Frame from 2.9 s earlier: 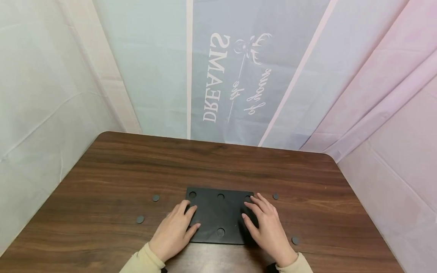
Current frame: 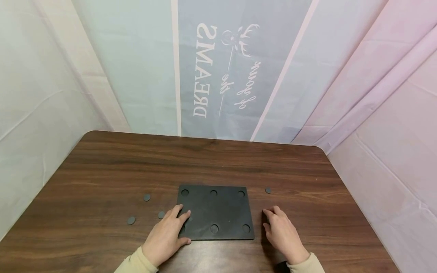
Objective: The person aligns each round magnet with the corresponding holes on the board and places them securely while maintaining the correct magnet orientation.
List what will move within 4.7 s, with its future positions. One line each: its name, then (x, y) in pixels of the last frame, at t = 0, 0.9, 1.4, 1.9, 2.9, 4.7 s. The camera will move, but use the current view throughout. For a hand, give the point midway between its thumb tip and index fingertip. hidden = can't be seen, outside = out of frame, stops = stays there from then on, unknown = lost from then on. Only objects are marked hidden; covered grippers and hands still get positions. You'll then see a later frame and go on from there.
round dark gray magnet: hidden hidden (267, 216) (265, 217) (263, 221) (247, 224)
right hand: (268, 220) (270, 223) (271, 224) (270, 226) (265, 225) (249, 227)

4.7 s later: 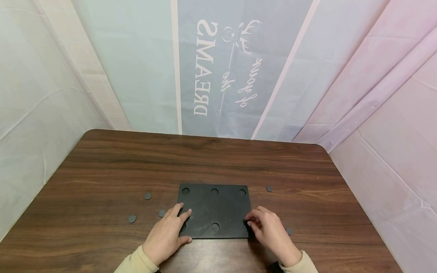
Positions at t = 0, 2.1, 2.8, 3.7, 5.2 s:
right hand: (250, 226) (251, 231) (260, 227) (274, 222) (287, 236)

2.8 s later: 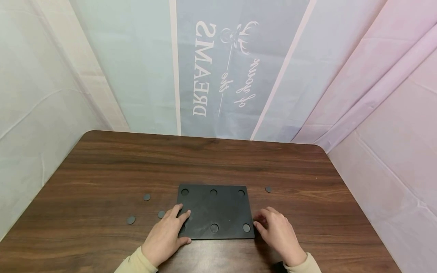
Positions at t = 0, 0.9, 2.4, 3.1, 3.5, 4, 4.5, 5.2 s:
round dark gray magnet: hidden hidden (284, 228) (281, 228) (275, 222) (267, 216) (259, 210) (252, 202)
right hand: (258, 226) (273, 222) (286, 236) (285, 234) (277, 226) (269, 219) (261, 212) (256, 205)

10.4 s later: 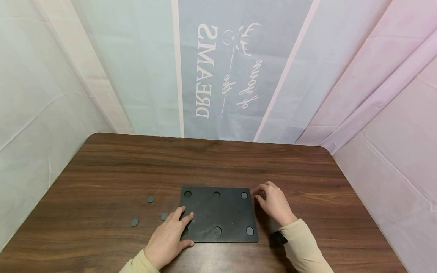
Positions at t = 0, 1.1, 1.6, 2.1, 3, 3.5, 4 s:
right hand: (259, 197) (266, 196) (270, 196) (274, 195) (274, 196) (273, 197) (272, 194)

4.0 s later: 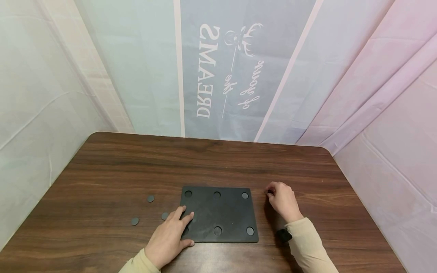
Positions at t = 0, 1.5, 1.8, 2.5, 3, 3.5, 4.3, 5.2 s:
round dark gray magnet: (268, 191) (257, 190) (255, 190) (247, 191) (240, 190) (232, 189) (221, 193) (217, 195)
right hand: (273, 194) (262, 192) (259, 193) (251, 193) (245, 193) (236, 192) (225, 195) (221, 196)

